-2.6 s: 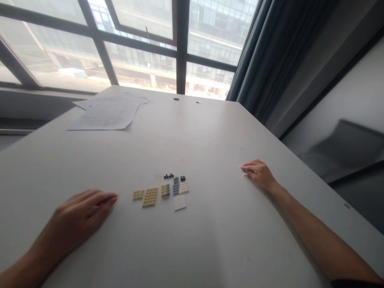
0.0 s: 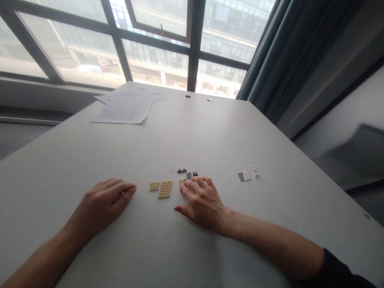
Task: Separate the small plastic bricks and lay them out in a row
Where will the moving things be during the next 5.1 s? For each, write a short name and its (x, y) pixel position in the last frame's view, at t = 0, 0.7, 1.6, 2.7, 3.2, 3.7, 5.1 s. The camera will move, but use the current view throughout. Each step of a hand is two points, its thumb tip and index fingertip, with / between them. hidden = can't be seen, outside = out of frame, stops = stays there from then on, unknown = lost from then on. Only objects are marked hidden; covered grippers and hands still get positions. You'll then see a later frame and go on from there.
long tan plate: (163, 190) (163, 190) (164, 187) (223, 177) stops
long tan plate: (168, 190) (168, 190) (169, 189) (227, 178) stops
tan and gray brick: (182, 184) (233, 177) stops
white square tile: (192, 197) (192, 197) (191, 195) (246, 193) (247, 193) (245, 193) hidden
small black brick: (195, 174) (195, 174) (195, 174) (195, 174) (195, 174) (195, 174) (219, 163)
black knobbed pieces: (182, 171) (182, 171) (182, 171) (182, 171) (182, 171) (182, 171) (197, 159)
left hand: (131, 193)/(134, 190) (131, 193)/(134, 190) (159, 223)/(170, 191) (229, 204)/(226, 177) (160, 224)/(166, 190) (230, 207)/(218, 178) (202, 172)/(199, 157)
right hand: (174, 210)/(180, 186) (234, 191)/(232, 180) (185, 230)/(188, 199) (250, 208)/(246, 193) (249, 207)/(246, 192) (249, 207)/(246, 192) (222, 168)/(218, 164)

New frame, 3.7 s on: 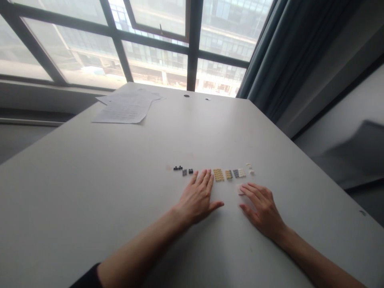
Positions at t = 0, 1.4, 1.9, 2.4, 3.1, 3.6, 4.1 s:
small black brick: (191, 171) (216, 161) (238, 164) stops
black knobbed pieces: (178, 168) (194, 156) hidden hidden hidden (233, 159) (233, 159)
left hand: (224, 203)/(214, 175) (198, 169)/(196, 155) unknown
right hand: (243, 203)/(240, 189) (218, 165)/(214, 161) (240, 170)/(236, 165) (210, 176)/(205, 167) (216, 170)/(214, 167) (246, 160)/(240, 155) (225, 250)/(209, 184)

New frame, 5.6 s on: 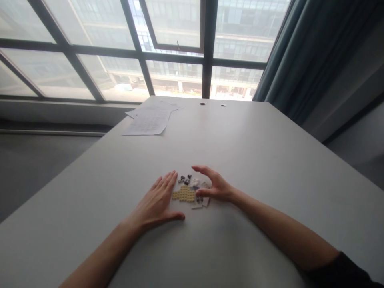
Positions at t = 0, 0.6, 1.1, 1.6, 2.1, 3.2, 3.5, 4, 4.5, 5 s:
small tan plate: (176, 195) hidden hidden hidden (101, 204) hidden hidden (193, 182) (189, 178) (196, 184)
long tan plate: (184, 194) (139, 194) (123, 195) (116, 193) (112, 199) hidden hidden (199, 183) (195, 176) (197, 177)
long tan plate: (189, 195) (145, 193) (129, 193) (124, 194) (118, 195) hidden hidden (203, 188) (202, 176) (203, 179)
tan and gray brick: (254, 190) (254, 190) (254, 190) (254, 190) (254, 190) hidden hidden (210, 185) (210, 182) (210, 177)
white square tile: (197, 203) (165, 201) (140, 200) (131, 201) (209, 184) stops
black knobbed pieces: (185, 178) (155, 178) (132, 179) (124, 172) (125, 174) hidden hidden (205, 170) (204, 168) (204, 165)
left hand: (184, 217)/(178, 173) (149, 200)/(151, 179) (135, 204)/(128, 175) (125, 192)/(124, 172) (125, 230)/(135, 181) (136, 197)/(134, 168) (177, 185)/(179, 164) (192, 186)/(194, 168) (188, 181)/(189, 173) (195, 188)/(195, 183)
right hand: (197, 203)/(193, 169) (141, 214)/(142, 175) (140, 210)/(153, 174) (136, 189)/(142, 169) (352, 223)/(287, 159) (217, 209)/(214, 206) (210, 199)/(210, 180) (203, 203)/(207, 166) (199, 183)/(199, 163) (206, 190)/(204, 185)

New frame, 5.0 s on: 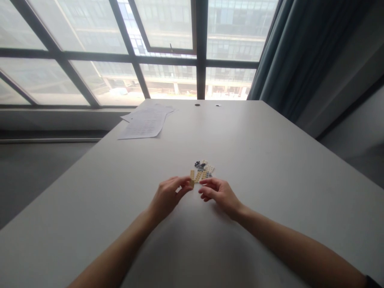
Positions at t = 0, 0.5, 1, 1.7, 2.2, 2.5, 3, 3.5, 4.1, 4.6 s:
small tan plate: (191, 183) (198, 197) (198, 198) (199, 199) (198, 200) (195, 202) (197, 197) (196, 202) (183, 198) (183, 197)
left hand: (191, 187)/(191, 182) (194, 201)/(197, 203) (195, 201)/(196, 196) (198, 204)/(198, 198) (196, 202)/(197, 196) (197, 204)/(199, 198) (197, 202)/(200, 196) (194, 203)/(197, 196) (183, 202)/(184, 194) (183, 200)/(185, 195)
right hand: (202, 188)/(200, 184) (200, 197)/(200, 194) (200, 201)/(201, 200) (198, 206)/(198, 205) (201, 197)/(194, 201) (198, 204)/(193, 206) (200, 196)/(198, 201) (199, 200)/(200, 203) (189, 182)/(189, 178) (197, 170)/(192, 172)

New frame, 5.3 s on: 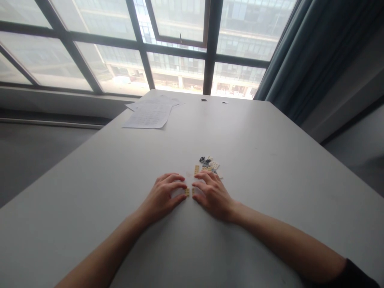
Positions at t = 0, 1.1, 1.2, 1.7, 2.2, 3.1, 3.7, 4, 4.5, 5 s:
long tan plate: (197, 170) (197, 170) (197, 170) (197, 170) (197, 171) (206, 172) (204, 171) (205, 169) (206, 172) (206, 173)
left hand: (184, 194)/(187, 189) (186, 195)/(188, 185) (186, 195)/(187, 184) (187, 185)/(188, 177) (195, 177)/(197, 166) (207, 179)/(204, 165) (204, 178)/(205, 166) (202, 177)/(206, 164) (203, 178)/(206, 164) (205, 179)/(206, 165)
right hand: (193, 195)/(191, 189) (200, 186)/(199, 179) (210, 176)/(209, 171) (224, 164)/(223, 160) (222, 165)/(221, 161) (208, 174)/(201, 169) (204, 178)/(203, 171) (208, 173)/(206, 171) (209, 173)/(208, 167) (206, 178)/(208, 165)

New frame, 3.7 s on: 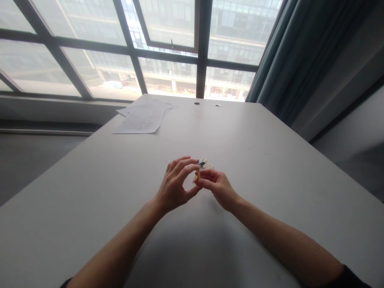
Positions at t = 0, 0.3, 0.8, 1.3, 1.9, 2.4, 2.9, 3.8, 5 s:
long tan plate: (198, 174) (200, 172) (200, 175) (200, 176) (198, 175) (201, 172) (216, 166) stops
left hand: (199, 182)/(200, 169) (197, 180)/(200, 167) (198, 181)/(200, 167) (200, 182)/(201, 168) (199, 183)/(199, 166) (196, 183)/(195, 164) (187, 179)/(190, 171) (183, 178)/(192, 176) (204, 189)/(201, 172)
right hand: (199, 181)/(198, 174) (202, 176)/(201, 174) (203, 176)/(202, 170) (201, 181)/(203, 168) (201, 184)/(198, 165) (204, 180)/(201, 164) (218, 170)/(216, 161) (218, 173)/(216, 163) (202, 182)/(199, 184)

